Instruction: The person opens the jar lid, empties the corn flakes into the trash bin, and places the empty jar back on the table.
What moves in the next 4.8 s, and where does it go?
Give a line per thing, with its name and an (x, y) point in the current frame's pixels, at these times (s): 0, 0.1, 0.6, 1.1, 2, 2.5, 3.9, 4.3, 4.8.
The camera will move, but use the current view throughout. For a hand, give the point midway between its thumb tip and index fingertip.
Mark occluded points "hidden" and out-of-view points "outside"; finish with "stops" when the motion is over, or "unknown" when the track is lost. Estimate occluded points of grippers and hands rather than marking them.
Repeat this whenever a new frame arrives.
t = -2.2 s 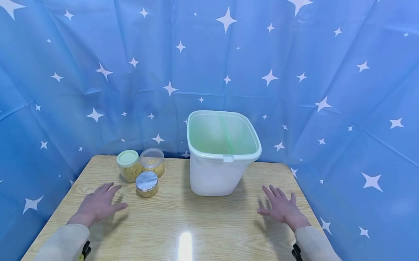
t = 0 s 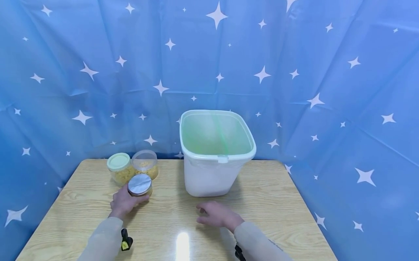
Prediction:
clear plastic jar of corn flakes: (141, 191) (140, 190) (146, 195) (155, 199) (175, 208) (182, 211) stops
round silver jar lid: (139, 184) (139, 184) (146, 187) (158, 191) (184, 205) (192, 210) stops
left hand: (145, 190) (145, 189) (150, 192) (160, 197) (184, 209) (193, 214) (194, 217) stops

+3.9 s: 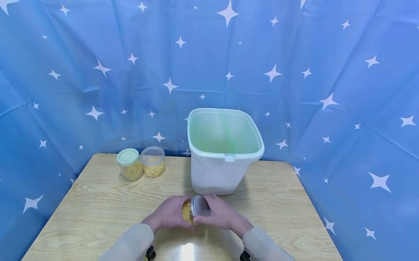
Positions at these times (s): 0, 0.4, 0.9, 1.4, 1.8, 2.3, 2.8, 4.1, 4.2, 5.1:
right hand: (202, 210) (202, 210) (202, 212) (203, 205) (203, 208) (203, 209) (205, 201) (203, 205) (204, 201) (205, 206)

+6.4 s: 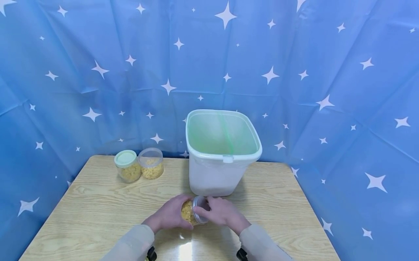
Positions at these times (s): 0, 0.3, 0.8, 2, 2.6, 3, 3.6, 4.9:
round silver jar lid: (200, 208) (200, 208) (200, 208) (199, 209) (200, 208) (201, 208) (217, 208) (253, 206)
left hand: (200, 213) (199, 214) (198, 213) (197, 214) (195, 213) (193, 212) (190, 211) (188, 209)
right hand: (205, 204) (203, 210) (201, 208) (200, 209) (201, 209) (203, 208) (221, 208) (257, 205)

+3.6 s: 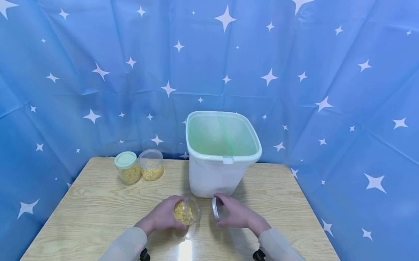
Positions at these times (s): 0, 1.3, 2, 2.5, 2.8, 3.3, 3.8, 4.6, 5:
clear plastic jar of corn flakes: (187, 211) (185, 211) (184, 211) (183, 211) (183, 212) (183, 211) (182, 212) (174, 205) (167, 189)
round silver jar lid: (217, 209) (253, 207) (256, 205) (260, 205) (261, 204) (259, 205) stops
left hand: (191, 212) (189, 210) (188, 211) (188, 212) (187, 212) (187, 212) (187, 212) (179, 206) (171, 191)
right hand: (221, 209) (257, 206) (260, 204) (265, 204) (267, 204) (267, 208) (266, 210) (264, 196) (262, 187)

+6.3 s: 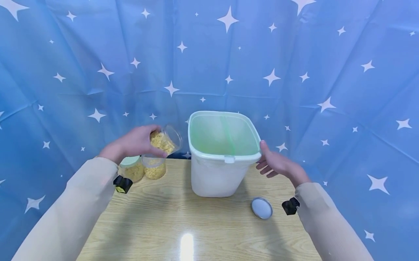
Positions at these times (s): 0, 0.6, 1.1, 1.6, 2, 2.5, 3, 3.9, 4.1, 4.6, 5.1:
clear plastic jar of corn flakes: (166, 140) (172, 131) (175, 125) (181, 123) (187, 122) (190, 123) (193, 123) (195, 124) stops
left hand: (170, 143) (176, 133) (178, 125) (183, 122) (189, 121) (193, 121) (195, 122) stops
right hand: (265, 153) (260, 156) stops

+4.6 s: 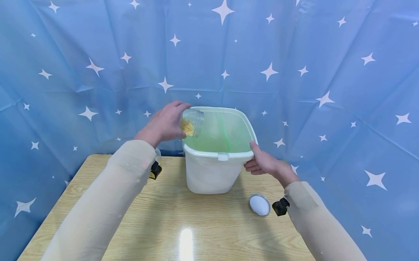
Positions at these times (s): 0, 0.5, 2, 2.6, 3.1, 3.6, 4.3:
clear plastic jar of corn flakes: (192, 123) (193, 122) (193, 122) (195, 124) (195, 124) (192, 122) (175, 119)
left hand: (193, 121) (193, 120) (192, 118) (195, 118) (194, 119) (194, 120) (178, 119)

